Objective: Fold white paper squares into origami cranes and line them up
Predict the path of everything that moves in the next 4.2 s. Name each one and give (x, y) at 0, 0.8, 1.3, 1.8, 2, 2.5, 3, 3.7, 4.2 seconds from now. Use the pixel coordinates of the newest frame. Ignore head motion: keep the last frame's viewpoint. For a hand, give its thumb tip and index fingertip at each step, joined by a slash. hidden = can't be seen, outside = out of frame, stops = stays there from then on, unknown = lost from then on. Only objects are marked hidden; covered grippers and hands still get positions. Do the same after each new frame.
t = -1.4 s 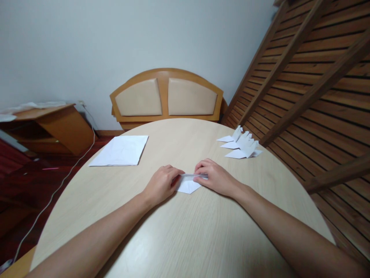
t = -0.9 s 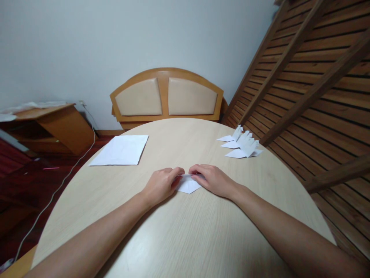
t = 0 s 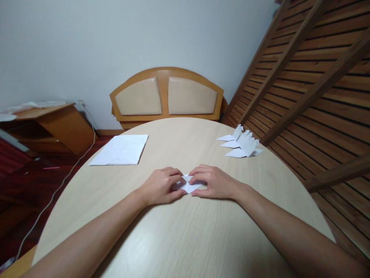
white origami paper crane: (188, 185) (187, 182) (187, 181) (188, 181) (188, 181) (190, 181) (188, 171) (190, 173) (188, 174)
left hand: (184, 191)/(184, 185) (183, 183)/(183, 181) (184, 184)/(187, 184) (183, 184)/(184, 184) (182, 185)/(184, 185) (184, 189)/(184, 189) (183, 181)/(188, 177) (181, 183)/(185, 183) (182, 185)/(184, 182)
right hand: (192, 194)/(190, 186) (192, 182)/(189, 181) (194, 184)/(187, 186) (192, 183)/(189, 185) (194, 181)/(191, 186) (203, 185)/(197, 190) (190, 197)/(186, 172) (194, 179)/(193, 175) (195, 178)/(193, 177)

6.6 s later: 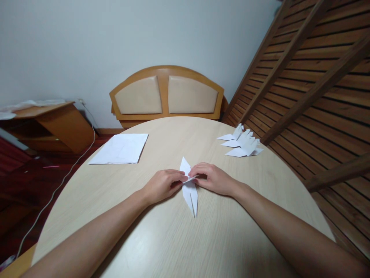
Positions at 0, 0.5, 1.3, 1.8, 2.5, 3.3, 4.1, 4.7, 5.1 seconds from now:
white origami paper crane: (189, 185) (189, 187) (188, 184) (189, 180) (190, 182) (187, 182) (185, 170) stops
left hand: (182, 183)/(189, 183) (183, 192)/(192, 189) (185, 188)/(183, 180) (185, 183)/(181, 171) (178, 175)/(183, 173) (179, 183)/(183, 183) (182, 175)/(179, 180) (181, 177)/(184, 173) (184, 179)/(187, 174)
right hand: (193, 179)/(188, 181) (197, 187)/(190, 192) (191, 184)/(193, 180) (191, 174)/(194, 177) (194, 173)/(190, 173) (193, 180)/(190, 183) (187, 174)/(192, 176) (188, 178)/(182, 170) (191, 173)/(184, 170)

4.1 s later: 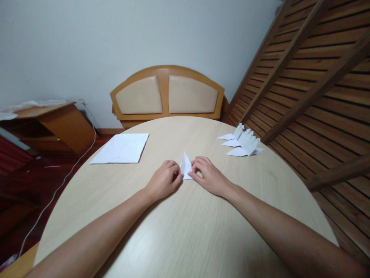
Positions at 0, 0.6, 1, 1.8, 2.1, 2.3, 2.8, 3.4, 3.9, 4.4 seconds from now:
white origami paper crane: (186, 169) (186, 169) (185, 170) (185, 173) (185, 172) (185, 172) (186, 173) (189, 175) (190, 183) (190, 181)
left hand: (183, 174)/(180, 179) (182, 176)/(185, 172) (185, 178)/(188, 174) (186, 180)/(184, 170) (185, 180)/(180, 160) (185, 180)/(181, 165) (185, 180)/(181, 171) (183, 182)/(189, 182) (184, 188)/(190, 186) (185, 183)/(189, 181)
right hand: (188, 174)/(193, 175) (188, 177)/(183, 169) (192, 172)/(185, 169) (188, 180)/(190, 178) (188, 182)/(187, 170) (189, 180)/(187, 169) (191, 176)/(191, 174) (194, 177)/(191, 179) (198, 183)/(188, 183) (198, 182)/(191, 181)

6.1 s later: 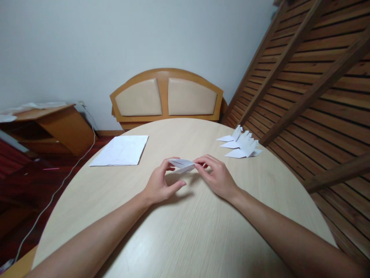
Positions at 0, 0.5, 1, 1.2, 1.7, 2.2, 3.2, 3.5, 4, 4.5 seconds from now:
white origami paper crane: (183, 166) (186, 167) (186, 168) (186, 169) (188, 168) (189, 173) (188, 174) (188, 174) (189, 182) (190, 185)
left hand: (186, 181)/(181, 160) (184, 172)/(179, 166) (180, 171)/(183, 171) (179, 172)/(184, 176) (181, 172)/(178, 167) (187, 174)/(179, 168) (184, 174)/(186, 173) (184, 174)/(186, 174) (185, 177)/(185, 180) (187, 176)/(188, 176)
right hand: (195, 165)/(192, 165) (191, 171)/(192, 164) (192, 169)/(189, 170) (193, 168)/(189, 170) (189, 172)/(196, 168) (189, 174)/(194, 162) (190, 176)/(191, 174) (191, 173)/(192, 171) (196, 168)/(193, 164) (195, 170)/(190, 171)

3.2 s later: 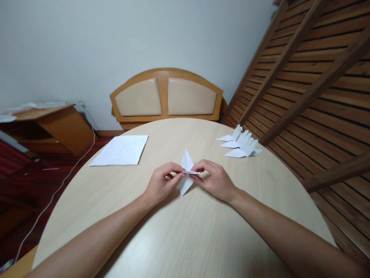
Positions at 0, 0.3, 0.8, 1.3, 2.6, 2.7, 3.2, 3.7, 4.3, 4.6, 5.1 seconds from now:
white origami paper crane: (187, 174) (187, 174) (189, 182) (189, 185) (189, 188) stops
left hand: (184, 174)/(186, 173) (184, 174)/(185, 174) (185, 177)/(185, 180) (186, 176)/(188, 176) (187, 176)/(187, 178) (187, 176)/(187, 178) (186, 176)/(186, 177) (184, 174)/(188, 164) (184, 178)/(187, 176) (182, 177)/(185, 177) (182, 174)/(184, 174)
right hand: (190, 176)/(191, 174) (190, 173)/(192, 171) (195, 168)/(192, 164) (195, 170)/(189, 171) (192, 174)/(191, 173) (190, 174)/(189, 169) (190, 172)/(188, 174) (189, 173)/(187, 171) (191, 174)/(189, 174) stops

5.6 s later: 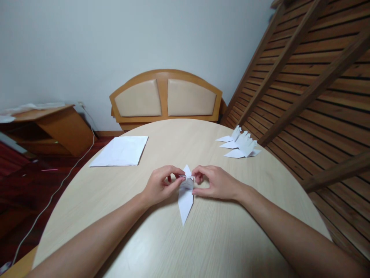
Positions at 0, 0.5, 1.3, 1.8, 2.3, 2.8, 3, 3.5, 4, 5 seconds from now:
white origami paper crane: (186, 192) (190, 190) (234, 170) (247, 160) stops
white paper square: (121, 151) (121, 151) (121, 151) (121, 151) (121, 151) (121, 151) (121, 151) (121, 151) (120, 149) (166, 181)
left hand: (183, 178)/(184, 176) (185, 182)/(186, 174) (179, 175)/(179, 164) (180, 175)/(181, 164) (179, 175)/(180, 164) (179, 175)/(180, 165) (179, 176)/(180, 165) (143, 158)/(135, 149) (134, 155)/(134, 158) (150, 158)/(143, 152)
right hand: (192, 194)/(192, 179) (192, 181)/(194, 181) (243, 160)/(243, 149) (257, 154)/(261, 146) (256, 153)/(262, 146) (252, 148)/(264, 140) (233, 146)/(238, 136) (193, 176)/(190, 162) (194, 175)/(190, 163) (187, 180)/(189, 162)

